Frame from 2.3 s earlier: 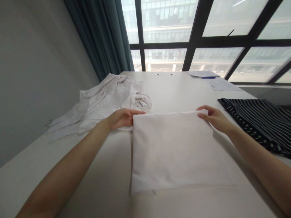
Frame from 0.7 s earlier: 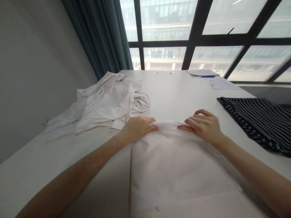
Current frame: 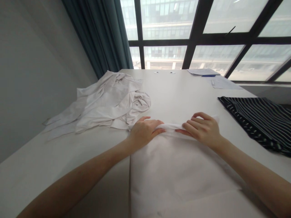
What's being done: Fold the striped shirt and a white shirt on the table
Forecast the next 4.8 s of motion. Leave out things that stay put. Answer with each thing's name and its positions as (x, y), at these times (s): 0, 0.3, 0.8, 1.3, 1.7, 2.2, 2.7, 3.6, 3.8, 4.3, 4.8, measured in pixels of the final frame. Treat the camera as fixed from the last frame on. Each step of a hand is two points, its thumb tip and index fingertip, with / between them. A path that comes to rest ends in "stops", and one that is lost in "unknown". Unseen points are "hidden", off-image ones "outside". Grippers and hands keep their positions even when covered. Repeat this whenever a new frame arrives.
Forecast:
folded white shirt: (178, 163) (177, 164) (178, 162) (177, 156) (175, 150) (176, 149) (176, 150) (178, 151) stops
left hand: (165, 130)/(162, 126) (163, 129)/(159, 128) (161, 127)/(152, 127) (154, 122)/(143, 125) (145, 114)/(145, 114) (144, 114)/(145, 114) (141, 109)/(147, 115) (141, 115)/(147, 112) (140, 117)/(146, 111) (143, 121)/(146, 113) (142, 117)/(147, 116)
right hand: (178, 129)/(189, 131) (176, 130)/(187, 130) (181, 123)/(194, 126) (185, 120)/(196, 123) (191, 116)/(193, 118) (193, 116)/(194, 118) stops

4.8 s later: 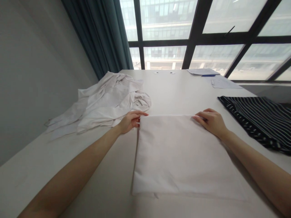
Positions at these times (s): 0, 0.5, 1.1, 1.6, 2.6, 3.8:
folded white shirt: (180, 151) (178, 151) (181, 158) (179, 155) (177, 153) (178, 131)
left hand: (143, 117)/(147, 116) (148, 117)/(148, 115) (152, 122)/(148, 126) (151, 121)/(150, 120) (156, 139)/(158, 123) (169, 158)/(166, 131)
right hand: (194, 117)/(194, 120) (193, 117)/(194, 118) (190, 117)/(191, 118) (191, 118)/(189, 119) (186, 131)/(183, 118) (182, 159)/(172, 138)

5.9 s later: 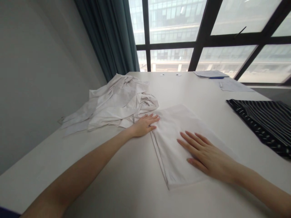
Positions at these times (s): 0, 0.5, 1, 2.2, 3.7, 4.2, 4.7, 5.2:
folded white shirt: (187, 139) (189, 141) (188, 142) (186, 144) (183, 144) (187, 148) (186, 152) (186, 152)
left hand: (156, 127)/(160, 119) (159, 120)/(166, 117) (157, 115)/(160, 113) (159, 125)/(154, 128) (155, 128)/(151, 132) (157, 130)/(152, 133) (156, 129)/(151, 132) (155, 131)/(158, 123)
right hand: (188, 159)/(178, 141) (168, 180)/(161, 152) (165, 173)/(162, 172) (181, 153)/(169, 150) (203, 114)/(201, 114) (204, 113)/(198, 118) (202, 115)/(204, 123) (193, 125)/(189, 119)

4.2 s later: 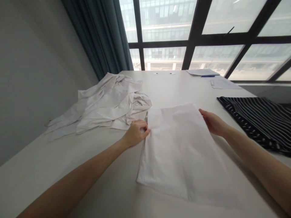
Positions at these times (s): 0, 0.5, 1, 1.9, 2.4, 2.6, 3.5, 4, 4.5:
folded white shirt: (181, 147) (179, 150) (179, 151) (184, 149) (183, 149) (184, 150) (184, 160) stops
left hand: (150, 130)/(146, 134) (149, 129)/(144, 132) (149, 131)/(151, 123) (150, 126)/(156, 123) (151, 128)/(157, 122) (150, 131)/(157, 122) (155, 134)/(159, 126) (156, 135)/(155, 121) (156, 141)/(153, 120)
right hand: (197, 111)/(191, 116) (194, 113)/(197, 121) (186, 123)/(182, 118) (168, 161)/(156, 144) (170, 172)/(152, 168) (173, 163)/(158, 165) (181, 128)/(173, 124) (183, 124)/(180, 115) (188, 120)/(189, 110)

